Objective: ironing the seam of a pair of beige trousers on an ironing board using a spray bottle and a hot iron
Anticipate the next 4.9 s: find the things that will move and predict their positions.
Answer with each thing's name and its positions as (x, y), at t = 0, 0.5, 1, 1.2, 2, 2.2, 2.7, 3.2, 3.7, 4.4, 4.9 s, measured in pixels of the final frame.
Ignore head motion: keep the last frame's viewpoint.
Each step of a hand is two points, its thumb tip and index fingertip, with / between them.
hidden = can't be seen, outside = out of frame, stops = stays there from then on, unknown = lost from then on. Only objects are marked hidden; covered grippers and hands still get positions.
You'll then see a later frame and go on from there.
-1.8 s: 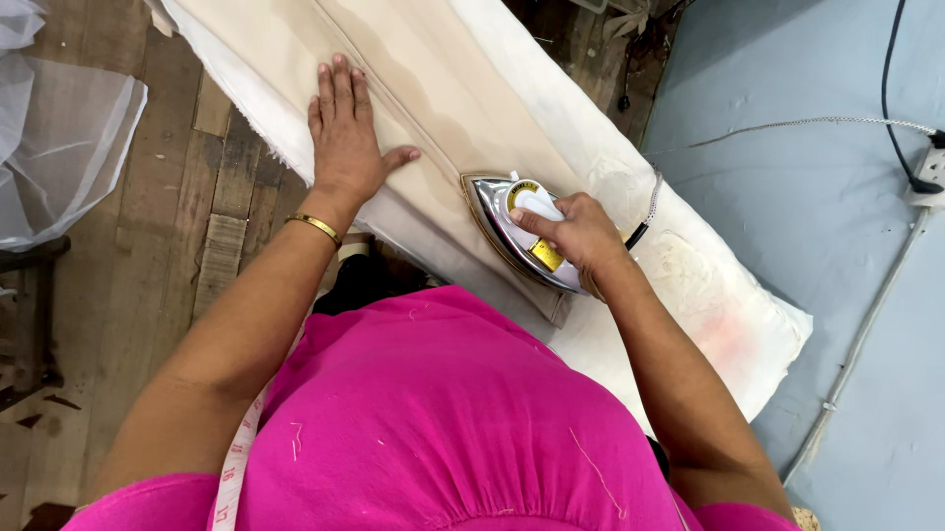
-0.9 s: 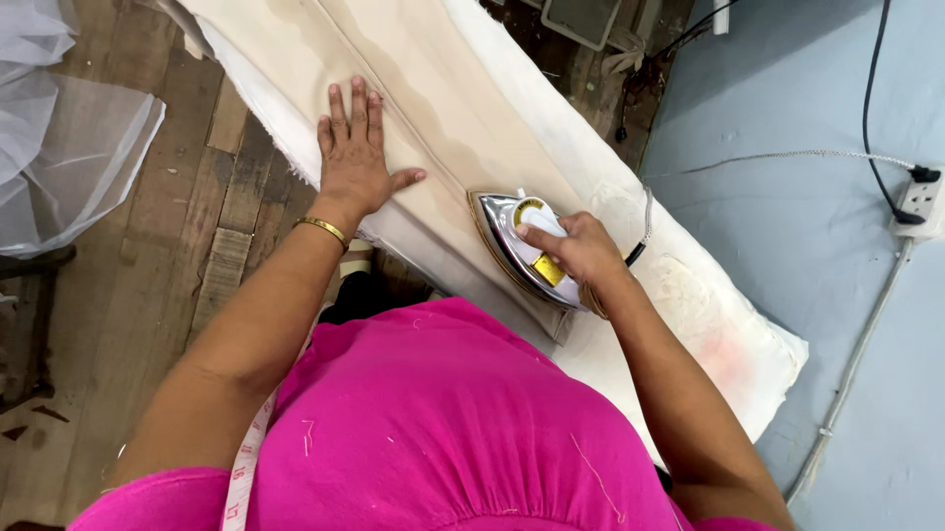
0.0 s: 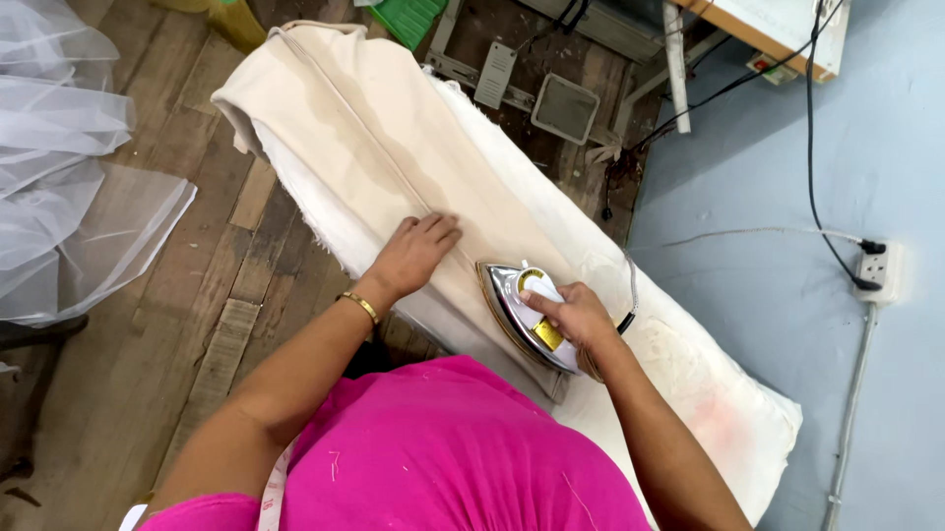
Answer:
chrome and white iron: (532, 314) (535, 324) (535, 325) (534, 324) (527, 313) (524, 307) (519, 300) (530, 313) (518, 301) stops
left hand: (443, 254)/(459, 236) (444, 256)/(453, 250) (456, 261)/(466, 260) (459, 266)/(463, 266) (440, 259)/(436, 224) (439, 259)/(425, 215) (440, 259)/(425, 214) (438, 258)/(450, 232) (429, 294)/(438, 255) (394, 250)/(443, 204) (389, 256)/(449, 188)
right hand: (519, 300)/(549, 326) (528, 310)/(559, 336) (526, 310)/(558, 337) (525, 310)/(558, 337) (516, 299)/(547, 323) (510, 289)/(543, 314) (509, 285)/(540, 307) (521, 302)/(554, 327) (505, 288)/(539, 314) (506, 280)/(544, 301) (502, 283)/(534, 302)

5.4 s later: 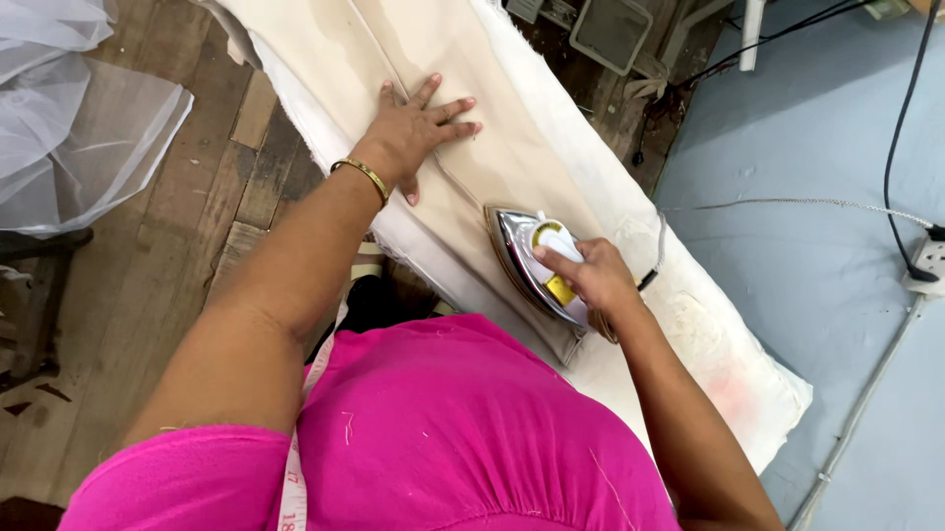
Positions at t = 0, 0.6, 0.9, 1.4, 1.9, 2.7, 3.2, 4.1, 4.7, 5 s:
chrome and white iron: (542, 267) (532, 255) (545, 276) (549, 281) (526, 235) (451, 124) (453, 119) (433, 87) (430, 83) (365, 5)
beige trousers: (436, 155) (436, 155) (436, 155) (436, 155) (436, 155) (436, 155) (430, 137) (420, 136) (411, 127) (396, 117)
left hand: (408, 207)/(479, 125) (404, 209)/(473, 128) (410, 206)/(476, 120) (409, 205)/(477, 123) (404, 189)/(459, 109) (409, 174)/(356, 84) (314, 32)/(289, 26) (252, 23)/(237, 31) (279, 41)/(268, 54) (276, 43)/(267, 52)
right hand: (533, 252)/(572, 277) (528, 238)/(558, 268) (542, 254)/(576, 284) (547, 263)/(581, 291) (516, 222)/(539, 246) (424, 97)/(465, 128) (433, 88)/(475, 124) (411, 51)/(456, 91) (414, 57)/(458, 91) outside/(382, 13)

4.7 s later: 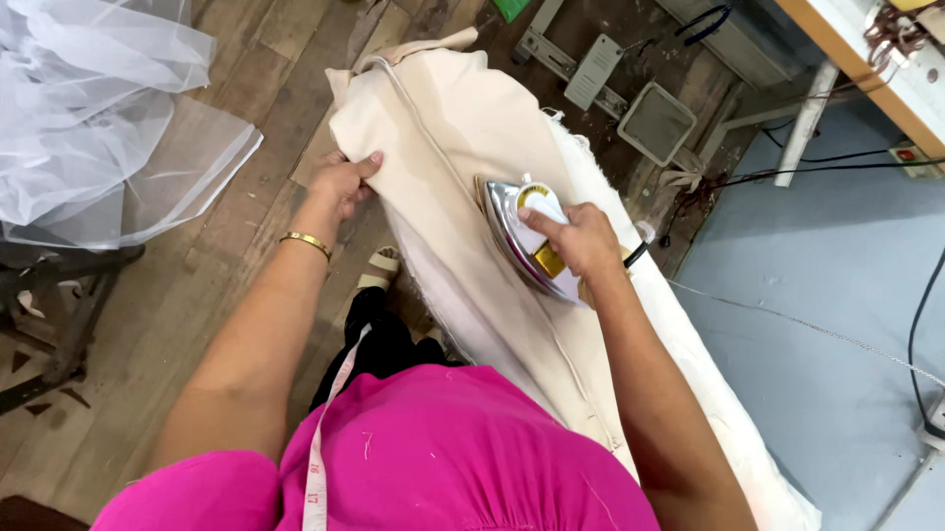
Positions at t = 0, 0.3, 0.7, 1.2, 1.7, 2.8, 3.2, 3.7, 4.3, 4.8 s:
chrome and white iron: (532, 237) (492, 175) (500, 188) (540, 253) (543, 253) (542, 254) (548, 257) (548, 288) (524, 274) (511, 257)
left hand: (385, 152)/(369, 154) (383, 156)/(370, 155) (383, 161)/(321, 139) (461, 211)/(476, 204) (454, 214)/(472, 203) (450, 214)/(466, 197) (451, 219)/(467, 197) (447, 216)/(464, 202) (447, 213)/(464, 199) (438, 190)/(452, 180)
right hand: (523, 215)/(555, 247) (474, 147)/(504, 181) (485, 155)/(518, 194) (539, 229)/(564, 264) (537, 226)/(562, 262) (542, 180)/(561, 206) (547, 221)/(554, 256) (545, 249)/(566, 287) (517, 245)/(537, 271) (501, 223)/(521, 246)

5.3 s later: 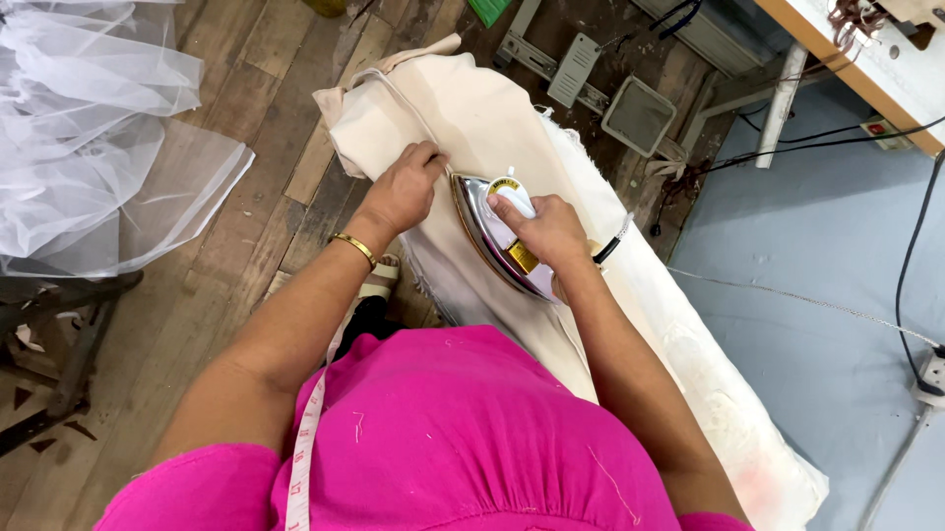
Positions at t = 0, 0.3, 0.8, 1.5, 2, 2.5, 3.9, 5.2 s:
chrome and white iron: (506, 236) (504, 231) (507, 233) (494, 216) (480, 198) (481, 198) (463, 173) (419, 117)
beige trousers: (470, 217) (471, 210) (474, 214) (460, 205) (459, 204) (464, 207) (464, 197) (434, 171)
left hand: (428, 181)/(443, 165) (422, 164)/(434, 137) (404, 109)/(401, 101) (387, 65)/(376, 68) (382, 84)/(373, 86) (382, 85)/(374, 90) (384, 86)/(386, 85) (350, 65)/(366, 53)
right hand: (489, 203)/(513, 225) (488, 199)/(512, 221) (488, 201)/(512, 222) (483, 190)/(511, 225) (469, 167)/(506, 202) (471, 170)/(502, 206) (448, 141)/(478, 175) (402, 74)/(439, 119)

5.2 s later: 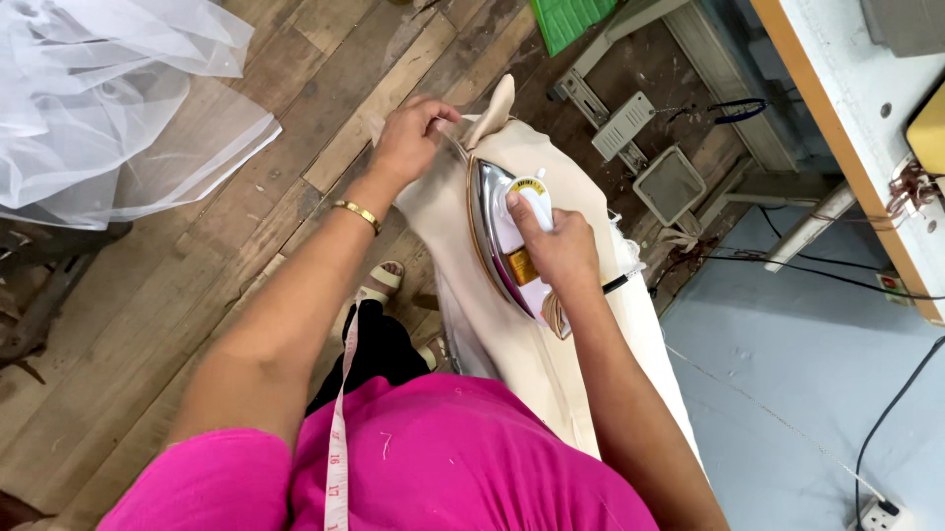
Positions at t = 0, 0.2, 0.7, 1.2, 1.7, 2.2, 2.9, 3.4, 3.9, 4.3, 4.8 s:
chrome and white iron: (512, 239) (508, 226) (530, 294) (520, 269) (521, 274) (539, 332) (524, 293) (503, 234) (526, 299) (512, 255) (507, 239)
beige trousers: (499, 267) (496, 271) (517, 296) (511, 302) (511, 311) (519, 331) (513, 312) (514, 310) (516, 320) (515, 307) (518, 318)
left hand: (438, 131)/(459, 123) (417, 132)/(435, 129) (458, 163)/(473, 152) (459, 156)/(483, 153) (455, 158)/(450, 148) (469, 240)/(444, 182) (450, 258)/(442, 200) (445, 262)/(442, 202) (451, 263)/(443, 205) (450, 261)/(440, 203) (453, 265)/(443, 214)
right hand: (509, 194)/(531, 244) (502, 180)/(518, 229) (526, 259)/(540, 300) (512, 230)/(526, 268) (516, 236)/(528, 267) (541, 293)/(576, 288) (520, 257)/(540, 278) (494, 171)/(512, 219) (521, 256)/(540, 298) (505, 207)/(525, 253) (502, 182)/(518, 227)

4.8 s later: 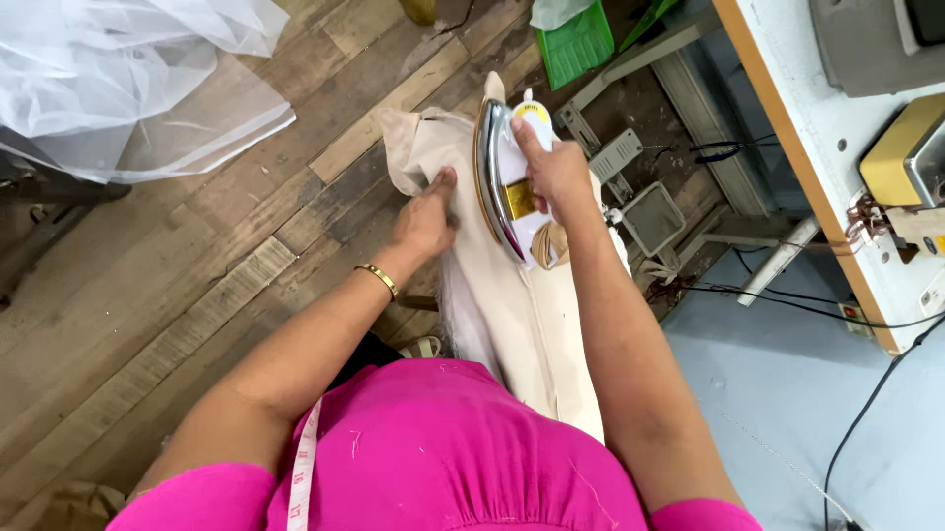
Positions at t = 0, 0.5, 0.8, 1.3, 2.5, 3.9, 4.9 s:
chrome and white iron: (514, 183) (526, 230) (514, 188) (518, 195) (512, 158) (516, 195) (527, 234)
left hand: (456, 223)/(452, 175) (458, 226)/(449, 165) (459, 227)/(450, 164) (461, 233)/(449, 170) (462, 229)/(451, 167) (462, 231)/(449, 167) (436, 131)/(417, 130)
right hand: (516, 125)/(524, 174) (524, 184)/(538, 230) (515, 136)/(529, 186) (517, 147)/(530, 193) (512, 100)/(523, 151) (520, 145)/(530, 192) (528, 199)/(538, 238)

